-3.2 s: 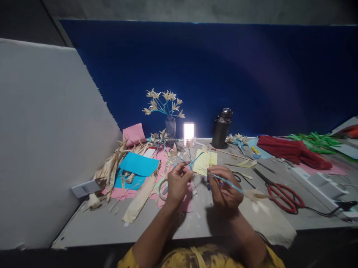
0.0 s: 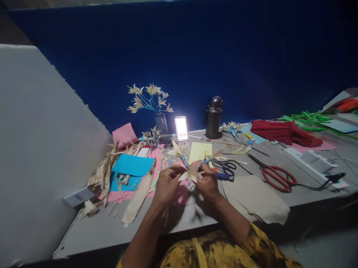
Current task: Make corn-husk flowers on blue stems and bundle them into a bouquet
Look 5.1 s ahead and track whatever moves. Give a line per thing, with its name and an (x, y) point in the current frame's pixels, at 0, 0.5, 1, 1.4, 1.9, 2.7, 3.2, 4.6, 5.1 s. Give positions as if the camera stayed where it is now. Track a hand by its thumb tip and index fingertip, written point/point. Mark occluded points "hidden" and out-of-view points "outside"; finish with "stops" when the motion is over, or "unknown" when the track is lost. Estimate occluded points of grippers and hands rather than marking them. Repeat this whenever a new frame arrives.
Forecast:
bunch of corn-husk flowers on blue stems: (189, 164) (191, 161) (188, 166) (188, 175) (187, 167) (187, 166) (191, 165) (190, 166) (196, 160)
left hand: (185, 174)/(187, 172) (188, 173)/(187, 169) (184, 174)/(186, 173) (187, 179)/(187, 179) (185, 175)/(187, 168) (187, 174)/(186, 171) unknown
right hand: (192, 172)/(192, 172) (190, 170)/(193, 176) (188, 179)/(191, 183) (189, 178)/(189, 183) (190, 175)/(189, 177) (195, 169)/(194, 169) (192, 174)/(189, 174) (187, 175)/(187, 176) (190, 170)/(194, 175)

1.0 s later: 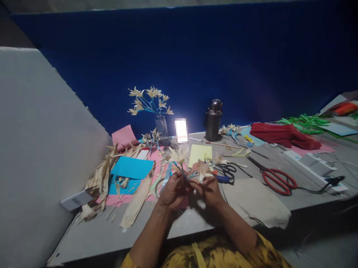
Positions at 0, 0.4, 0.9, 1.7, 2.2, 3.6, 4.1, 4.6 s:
bunch of corn-husk flowers on blue stems: (188, 168) (189, 178) (187, 169) (187, 169) (191, 168) (191, 169) (196, 163) (195, 168)
right hand: (188, 182)/(191, 186) (190, 181)/(189, 186) (190, 177)/(189, 180) (195, 172)/(194, 172) (192, 177)/(189, 177) (187, 178)/(188, 179) (190, 173)/(195, 177) (190, 179)/(191, 180)

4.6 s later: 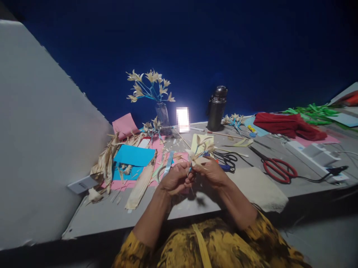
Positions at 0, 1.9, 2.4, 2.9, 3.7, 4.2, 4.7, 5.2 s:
left hand: (192, 170)/(192, 173) (184, 169)/(191, 175) (190, 173)/(191, 172) (195, 175)/(192, 183) (192, 176)/(192, 184) (187, 183)/(191, 191) (185, 175)/(192, 184) (194, 187)/(193, 189)
right hand: (192, 167)/(192, 167) (194, 167)/(197, 166) (190, 164)/(192, 165) (191, 166)/(194, 165) (190, 163)/(194, 166) (196, 164)/(198, 162) (189, 166)/(194, 166) (194, 168)/(196, 166)

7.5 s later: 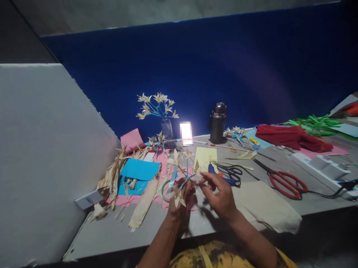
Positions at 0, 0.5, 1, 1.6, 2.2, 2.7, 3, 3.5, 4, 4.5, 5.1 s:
bunch of corn-husk flowers on blue stems: hidden (192, 173) (198, 186) (194, 199) (191, 192) (199, 165) (196, 158) (195, 159) (192, 160) (181, 162) (192, 157)
right hand: (200, 184)/(198, 178) (199, 191)/(202, 199) (200, 211)/(200, 214) (204, 232)/(207, 239) (200, 227)/(201, 231) (202, 186)/(203, 190) (206, 180)/(202, 183) (200, 164)/(198, 166) (199, 165)/(196, 169) (196, 177)/(194, 180) (198, 169)/(197, 175)

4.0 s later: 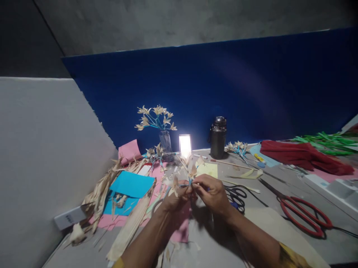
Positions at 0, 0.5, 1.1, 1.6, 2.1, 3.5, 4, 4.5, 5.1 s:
bunch of corn-husk flowers on blue stems: (188, 177) (176, 179) (188, 173) (184, 178) (180, 170) (201, 162) (203, 165) (200, 166) (209, 163)
left hand: (195, 189)/(189, 190) (189, 185)/(188, 184) (195, 185)/(199, 183) (194, 181)/(194, 184) (192, 187)/(191, 181) (200, 187)/(197, 190) (199, 185)/(196, 192) (203, 189)/(199, 190) (201, 190)/(200, 196)
right hand: (195, 184)/(191, 188) (191, 197)/(189, 201) (194, 188)/(193, 196) (193, 189)/(194, 198) (194, 187)/(191, 193) (196, 184)/(199, 187) (197, 181)/(199, 184) (197, 182)/(198, 184) (200, 180)/(203, 187)

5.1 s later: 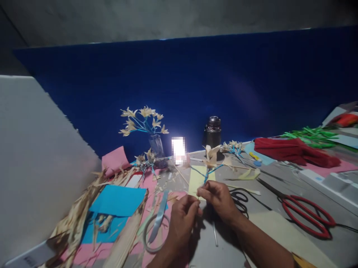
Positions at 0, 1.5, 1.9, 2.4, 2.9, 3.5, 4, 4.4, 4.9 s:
bunch of corn-husk flowers on blue stems: (208, 170) (202, 175) (212, 163) (202, 173) (198, 174) (205, 175) (202, 171) (199, 168) (191, 181)
left hand: (200, 202)/(200, 209) (197, 202)/(199, 209) (191, 196)/(194, 200) (199, 203)/(197, 207) (194, 199)/(192, 200) (198, 201)/(197, 203) (191, 206)/(189, 200) (192, 197)/(194, 200) (196, 204)/(193, 197)
right hand: (198, 191)/(203, 198) (196, 193)/(199, 199) (206, 179)/(207, 184) (196, 193)/(200, 198) (194, 196)/(193, 192) (195, 195)/(200, 199) unknown

